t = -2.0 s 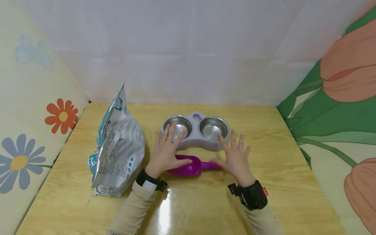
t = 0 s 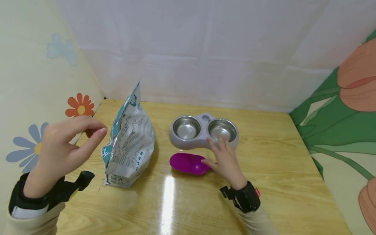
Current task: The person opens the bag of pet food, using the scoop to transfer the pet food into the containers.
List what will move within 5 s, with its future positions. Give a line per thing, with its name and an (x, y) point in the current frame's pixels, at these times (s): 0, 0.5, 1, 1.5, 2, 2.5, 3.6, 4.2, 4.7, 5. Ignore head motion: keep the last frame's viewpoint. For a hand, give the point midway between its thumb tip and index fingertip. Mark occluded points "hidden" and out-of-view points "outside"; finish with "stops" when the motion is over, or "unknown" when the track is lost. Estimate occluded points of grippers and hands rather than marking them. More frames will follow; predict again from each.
silver and teal pet food bag: (128, 142) (128, 142) (131, 138) (131, 138) (134, 132) (134, 133) (136, 131) (136, 130) stops
left hand: (113, 133) (119, 144) (121, 144) (124, 143) (129, 134) (129, 141) (131, 148) (138, 150) (136, 151) (135, 151)
right hand: (213, 150) (180, 155) (128, 169) (129, 161) (135, 148) (132, 147) (143, 152) (144, 152) stops

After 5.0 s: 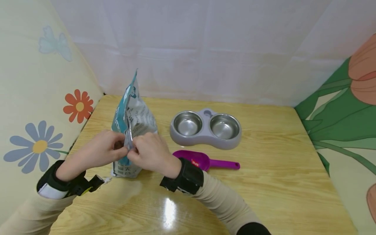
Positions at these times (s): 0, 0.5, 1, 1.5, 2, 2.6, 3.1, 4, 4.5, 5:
left hand: (133, 151) (130, 150) (136, 153) (131, 151) (125, 150) (126, 150) (126, 150) (132, 141) (130, 141) (126, 140)
right hand: (144, 152) (144, 151) (143, 155) (138, 152) (137, 151) (138, 149) (142, 147) (139, 142) (140, 140) (143, 140)

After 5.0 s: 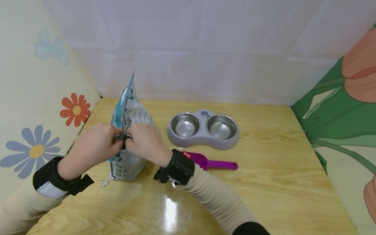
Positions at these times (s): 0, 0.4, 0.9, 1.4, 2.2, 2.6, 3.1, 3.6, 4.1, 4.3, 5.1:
left hand: (123, 141) (120, 141) (126, 140) (127, 134) (121, 135) (123, 132) (122, 131) (121, 130) (122, 129) (125, 131) (120, 125)
right hand: (140, 141) (140, 142) (141, 143) (137, 134) (139, 134) (140, 134) (143, 135) (144, 134) (145, 134) (140, 131) (138, 123)

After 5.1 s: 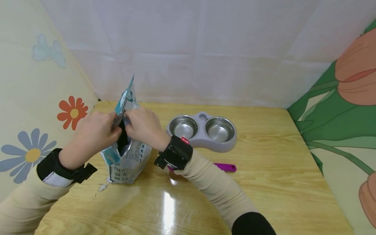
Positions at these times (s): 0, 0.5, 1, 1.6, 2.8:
left hand: (120, 128) (118, 128) (118, 126) (114, 126) (110, 124)
right hand: (138, 125) (143, 127) (144, 127) (146, 128) (149, 127)

